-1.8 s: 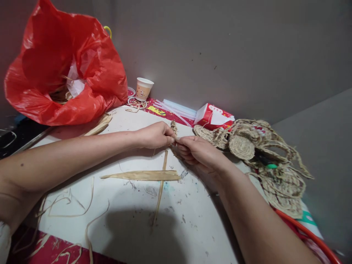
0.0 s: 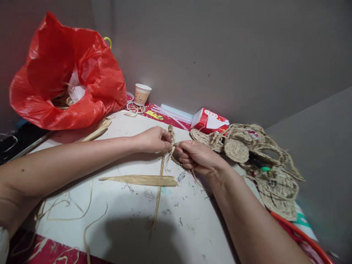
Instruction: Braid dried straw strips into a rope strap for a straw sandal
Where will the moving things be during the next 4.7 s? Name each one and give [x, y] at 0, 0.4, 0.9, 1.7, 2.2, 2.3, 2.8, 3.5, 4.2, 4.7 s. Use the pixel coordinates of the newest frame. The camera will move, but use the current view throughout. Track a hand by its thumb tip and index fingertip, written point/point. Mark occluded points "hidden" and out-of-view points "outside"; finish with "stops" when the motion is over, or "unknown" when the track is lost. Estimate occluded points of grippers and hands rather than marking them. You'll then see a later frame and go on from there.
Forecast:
left hand: [169, 146]/[173, 147] [172, 148]/[178, 153] stops
right hand: [175, 149]/[186, 154] [175, 149]/[185, 154] [175, 149]/[184, 154] [171, 148]/[174, 156] [170, 145]/[184, 156] [172, 143]/[182, 154] [174, 146]/[177, 152] [174, 144]/[178, 154] [175, 147]/[181, 157] [173, 151]/[175, 162]

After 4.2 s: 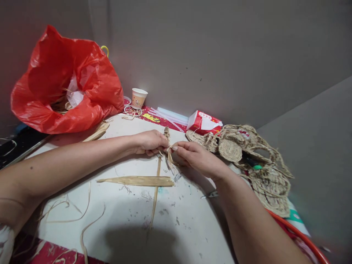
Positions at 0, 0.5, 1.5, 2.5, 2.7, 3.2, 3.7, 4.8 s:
narrow straw strip: [156, 191] [156, 191] [156, 191] [158, 195] [152, 185] [136, 156] [147, 163] [136, 164]
left hand: [172, 148]/[168, 150] [169, 149]/[166, 150] [176, 147]/[168, 150] [159, 152]/[150, 155] [158, 163]/[156, 163] [159, 136]/[159, 135] [174, 147]/[174, 144] [169, 144]/[172, 152]
right hand: [171, 148]/[177, 157] [169, 152]/[171, 163] [167, 142]/[177, 155] [179, 137]/[189, 145] [179, 137]/[187, 146] [176, 137]/[184, 148] [176, 139]/[182, 148] unknown

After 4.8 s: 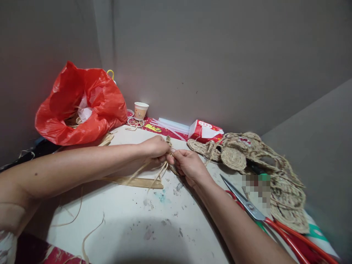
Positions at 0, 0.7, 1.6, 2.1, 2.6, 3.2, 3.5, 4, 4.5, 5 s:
narrow straw strip: [139, 172] [155, 195] [189, 197] [192, 197] [190, 192] [190, 195] [187, 199] [192, 198] [198, 195] [198, 190]
left hand: [170, 153]/[173, 161] [169, 157]/[172, 151] [176, 159]/[173, 163] [170, 156]/[169, 161] [174, 156]/[166, 157] [171, 156]/[169, 163] [171, 158]/[170, 164] [172, 161]/[167, 162] [177, 156]/[172, 162] [176, 157]/[174, 164]

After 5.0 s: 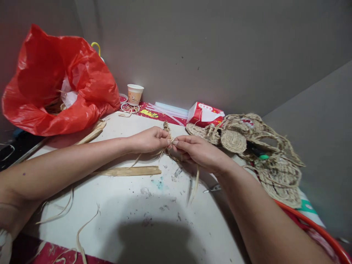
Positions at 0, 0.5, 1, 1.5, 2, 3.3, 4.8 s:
narrow straw strip: [197, 176] [197, 175] [203, 174] [191, 179] [209, 168] [187, 166] [175, 149]
left hand: [174, 143]/[172, 150] [172, 144]/[171, 150] [173, 142]/[165, 143] [170, 141]/[170, 147] [171, 141]/[171, 149] [170, 140]/[166, 146] [171, 143]/[170, 149]
right hand: [172, 144]/[178, 152] [171, 144]/[172, 151] [175, 143]/[178, 150] [169, 147]/[179, 157] [188, 131]/[185, 142] [179, 138]/[176, 136] [157, 158]/[163, 170]

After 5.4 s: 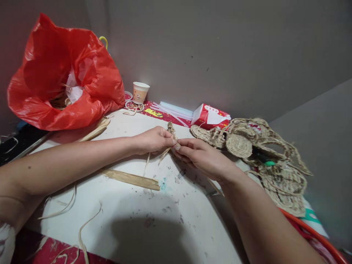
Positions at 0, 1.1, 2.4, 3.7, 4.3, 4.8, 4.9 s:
narrow straw strip: hidden [196, 186] [199, 182] hidden [159, 172] [164, 174] [165, 173]
left hand: [180, 144]/[175, 152] [171, 142]/[168, 150] [174, 140]/[177, 148] [176, 146]/[168, 146] [179, 142]/[170, 147] [181, 141]/[176, 148] [181, 141]/[174, 146]
right hand: [173, 149]/[176, 156] [175, 143]/[182, 152] [174, 142]/[179, 149] [171, 154]/[170, 165] [175, 137]/[180, 153] [174, 136]/[184, 153] [174, 136]/[188, 152]

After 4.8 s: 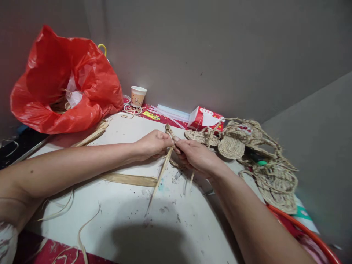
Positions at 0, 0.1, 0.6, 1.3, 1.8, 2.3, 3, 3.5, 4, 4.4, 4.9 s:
braided straw rope: [171, 139] [170, 138] [171, 139] [170, 142] [172, 142] [179, 134] [177, 133] [177, 134] [174, 134] [170, 133] [171, 139]
narrow straw strip: [162, 175] [162, 174] [166, 172] [169, 170] [176, 144] [171, 143] [164, 141] [158, 148] [150, 156] [158, 161] [161, 162]
wide flat straw strip: [127, 179] [127, 179] [127, 179] [126, 184] [142, 184] [178, 191] [176, 194] [202, 197] [186, 199] [183, 194] [181, 192]
thin straw sliver: hidden hidden hidden hidden hidden hidden hidden [200, 181] [81, 94] [127, 155] [135, 154]
left hand: [177, 143]/[172, 149] [177, 143]/[171, 147] [170, 144]/[169, 148] [143, 179]/[145, 182] [161, 155]/[159, 155] [180, 158]/[180, 158] [190, 158]/[182, 157] [212, 147]/[192, 148] outside/[107, 22] [168, 140]/[167, 140] [169, 140]/[171, 137]
right hand: [170, 138]/[180, 154] [170, 138]/[184, 153] [172, 140]/[180, 150] [175, 139]/[188, 150] [187, 128]/[197, 142] [190, 129]/[188, 140] [183, 132]/[182, 144] [182, 131]/[184, 142] [173, 131]/[175, 145] [176, 132]/[178, 147] [173, 134]/[177, 147]

